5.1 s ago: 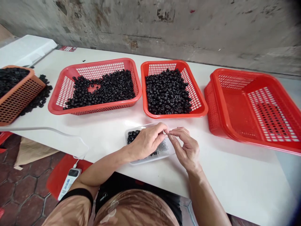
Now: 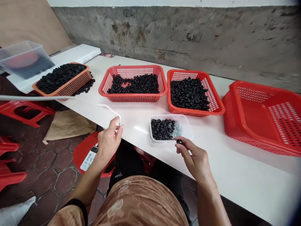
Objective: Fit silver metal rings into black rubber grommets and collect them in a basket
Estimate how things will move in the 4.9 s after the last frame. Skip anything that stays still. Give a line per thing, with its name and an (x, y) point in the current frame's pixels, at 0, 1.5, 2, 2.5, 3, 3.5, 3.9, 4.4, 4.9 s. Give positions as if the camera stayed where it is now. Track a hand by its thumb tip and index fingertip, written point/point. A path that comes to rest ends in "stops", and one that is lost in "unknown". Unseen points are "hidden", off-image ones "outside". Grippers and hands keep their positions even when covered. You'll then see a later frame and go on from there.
black rubber grommet: (179, 142) (181, 114) (180, 113) (178, 110) (179, 112) (181, 115) stops
left hand: (123, 127)/(119, 119) (184, 112)/(182, 116) (182, 111)/(181, 114) (180, 108)/(179, 111) (180, 109)/(179, 113) (181, 113)/(182, 116) (182, 113)/(181, 116) (183, 113)/(182, 116) (182, 116)/(182, 117)
right hand: (177, 144)/(174, 139) (179, 119)/(180, 109) (182, 118)/(180, 114) (178, 127)/(175, 130) (180, 118)/(179, 117) (183, 117)/(180, 110) stops

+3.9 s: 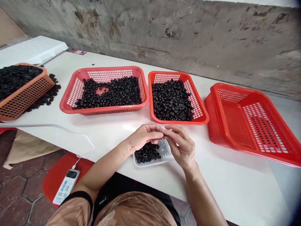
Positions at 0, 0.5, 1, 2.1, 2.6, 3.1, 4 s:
left hand: (164, 135)/(165, 134) (166, 137)/(165, 135) (165, 138)/(165, 136) (165, 136)/(165, 123) (163, 135)/(165, 126) (163, 135)/(167, 130) (166, 134)/(161, 126)
right hand: (166, 135)/(160, 130) (166, 136)/(161, 130) (166, 137)/(161, 132) (171, 133)/(169, 131) (168, 134)/(165, 130) (166, 134)/(164, 132) (161, 136)/(161, 128)

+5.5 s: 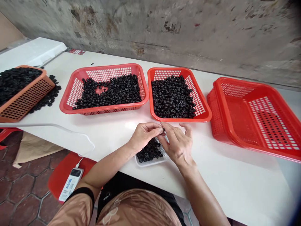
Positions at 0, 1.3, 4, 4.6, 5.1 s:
left hand: (166, 130)/(164, 131) (151, 170)/(154, 165) unknown
right hand: (158, 132)/(159, 123) (144, 169)/(144, 159) (245, 143)/(262, 139) (161, 135)/(156, 135) (155, 142)/(151, 138)

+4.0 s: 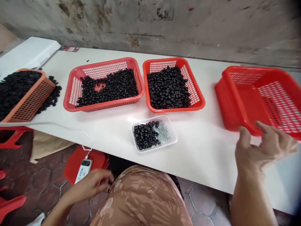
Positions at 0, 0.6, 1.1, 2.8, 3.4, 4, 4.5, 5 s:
right hand: (235, 127)/(250, 122) (158, 125)/(154, 126) (152, 132)/(148, 128) unknown

